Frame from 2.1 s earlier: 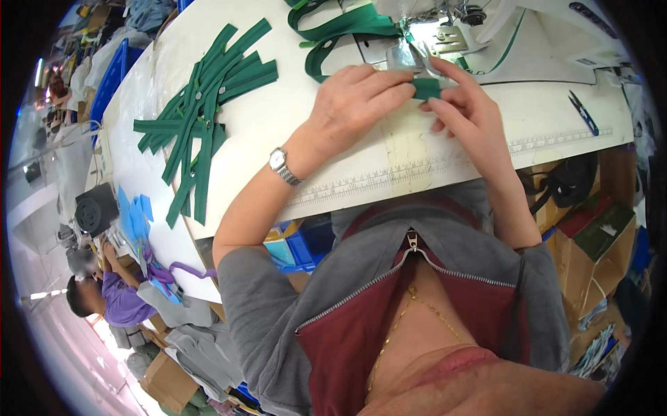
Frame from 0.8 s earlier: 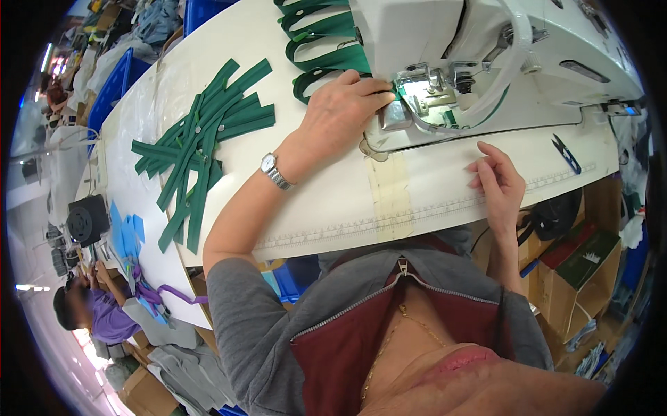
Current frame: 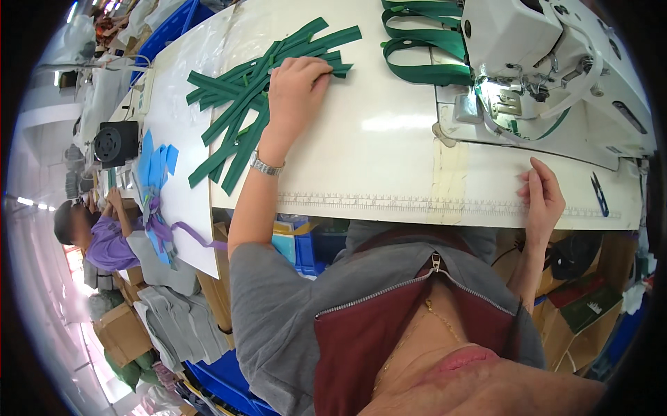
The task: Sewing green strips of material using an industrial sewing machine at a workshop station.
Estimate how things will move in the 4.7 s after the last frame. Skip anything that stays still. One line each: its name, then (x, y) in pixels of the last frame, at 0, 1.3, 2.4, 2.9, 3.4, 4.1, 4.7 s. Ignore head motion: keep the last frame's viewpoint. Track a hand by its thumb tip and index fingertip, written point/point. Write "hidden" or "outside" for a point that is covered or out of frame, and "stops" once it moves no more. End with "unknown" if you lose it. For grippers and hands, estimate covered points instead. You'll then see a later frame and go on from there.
green zipper strip: (297, 77) (369, 91) (352, 81) (433, 124) (435, 115) (396, 72) (394, 70)
left hand: (324, 81)/(326, 74) (460, 95)/(450, 86) (452, 73)/(442, 68) (428, 96)/(432, 81) (398, 82)/(388, 65) (446, 116)/(463, 109) (446, 108)/(464, 103)
right hand: (534, 175)/(531, 159) (527, 178)/(524, 164) (529, 178)/(526, 164) (415, 187)/(408, 166) (469, 156)/(466, 139) (540, 190)/(548, 169) (536, 187)/(542, 168)

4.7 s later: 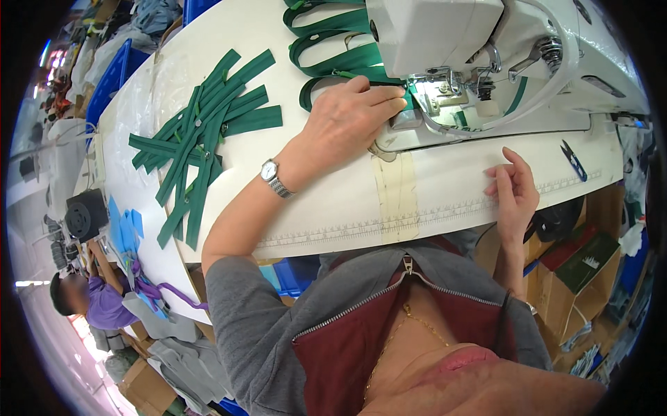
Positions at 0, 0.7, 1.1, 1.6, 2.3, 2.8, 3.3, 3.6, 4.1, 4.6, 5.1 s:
green zipper strip: (307, 96) (308, 81) (302, 77) stops
green zipper strip: (248, 122) (248, 122) (235, 128) (223, 134) (286, 132) (277, 126) (279, 124) (275, 124) (335, 145) (373, 160) (302, 98)
left hand: (380, 114)/(398, 103) (374, 102)/(393, 93) (283, 113)/(283, 109) (248, 126)/(250, 118) (380, 121)/(400, 112) (376, 107)/(394, 100) (380, 105)/(396, 98) (375, 97)/(393, 91) (335, 145)/(340, 91) (358, 154)/(358, 120) (381, 123)/(398, 113)

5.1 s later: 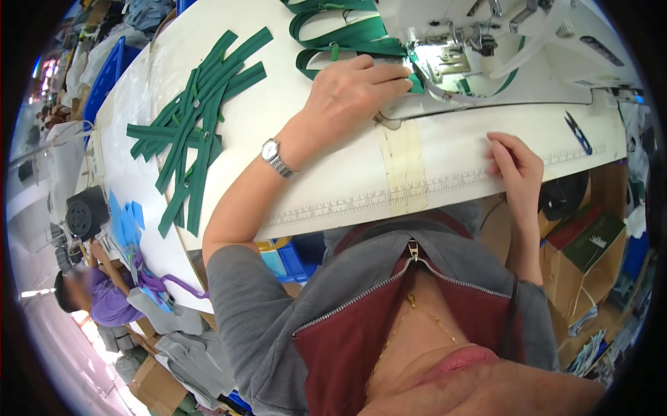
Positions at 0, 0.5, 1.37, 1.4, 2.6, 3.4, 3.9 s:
green zipper strip: (304, 64) (307, 57) (307, 60) (306, 59) (307, 47) stops
green zipper strip: (240, 83) (240, 83) (240, 83) (240, 83) (240, 83) (209, 91) (285, 108)
left hand: (385, 92)/(401, 82) (386, 85)/(402, 72) (394, 76)/(399, 68) (394, 76)/(399, 67) (389, 75)/(399, 65) (218, 76)/(218, 68) (389, 76)/(386, 73)

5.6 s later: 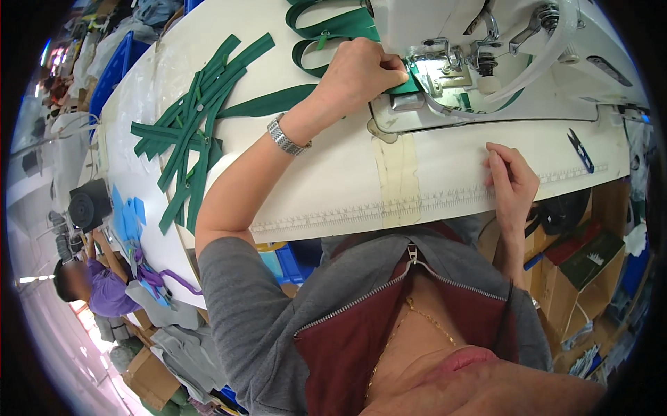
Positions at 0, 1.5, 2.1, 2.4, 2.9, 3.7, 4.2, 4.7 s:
green zipper strip: (287, 99) (290, 95) (317, 99) (333, 130) (303, 99) (303, 67) (306, 67) (295, 56)
left hand: (399, 76)/(393, 76) (396, 66)/(383, 53) (309, 105)/(319, 73) (310, 90)/(315, 72) (369, 131)/(386, 120) (377, 92)/(393, 82) (382, 95)/(400, 85) (365, 81)/(379, 72)

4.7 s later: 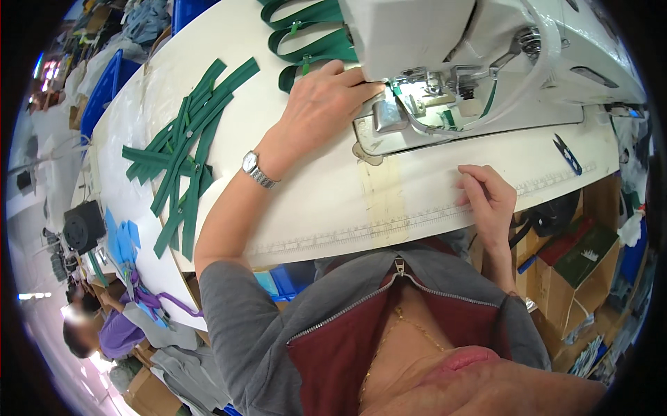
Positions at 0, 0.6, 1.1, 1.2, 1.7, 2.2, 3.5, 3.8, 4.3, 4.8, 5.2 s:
green zipper strip: (202, 110) (184, 145) (288, 121) (291, 122) (290, 123) (288, 124) (285, 125) (260, 133) (354, 150) (301, 110) (295, 92)
left hand: (356, 101)/(370, 91) (209, 64)/(206, 55) (370, 125)/(388, 111) (370, 126)/(391, 114) (376, 119)/(393, 112) (377, 121)/(392, 116) (382, 109)/(395, 97) (320, 97)/(338, 77) (325, 120)/(332, 76) (373, 137)/(389, 128) (370, 121)/(396, 109)
right hand: (465, 181)/(459, 171) (476, 173)/(470, 162) (469, 177)/(463, 167) (469, 177)/(463, 167) (469, 182)/(464, 172) (469, 180)/(463, 169) (470, 178)/(465, 167) (468, 180)/(463, 170) (371, 203)/(358, 193) (407, 141)/(392, 156) (487, 175)/(477, 166)

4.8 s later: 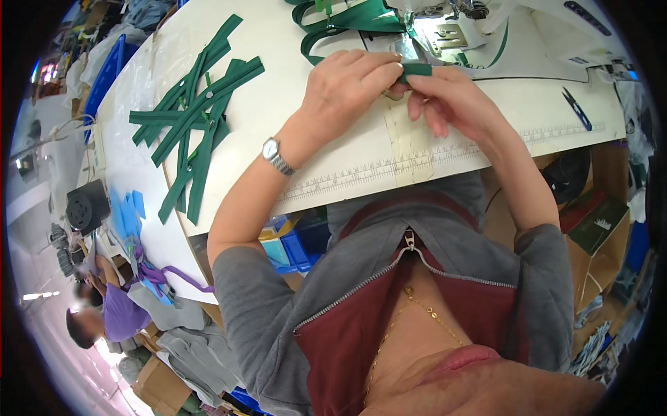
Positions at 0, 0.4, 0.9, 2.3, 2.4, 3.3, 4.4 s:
green zipper strip: (310, 48) (301, 38) (303, 45) (300, 31) (298, 29) (303, 35) (303, 35)
green zipper strip: (203, 101) (203, 101) (203, 101) (203, 101) (203, 101) (187, 125) (294, 68)
left hand: (379, 78)/(394, 67) (374, 68)/(398, 55) (382, 68)/(395, 52) (375, 55)/(391, 42) (368, 52)/(386, 39) (234, 88)/(235, 79) (388, 48)/(384, 48)
right hand: (413, 78)/(399, 96) (494, 116)/(484, 108) (489, 114)/(479, 107) (492, 115)/(483, 105) (490, 115)/(482, 106) (496, 100)/(488, 91) (487, 109)/(478, 102)

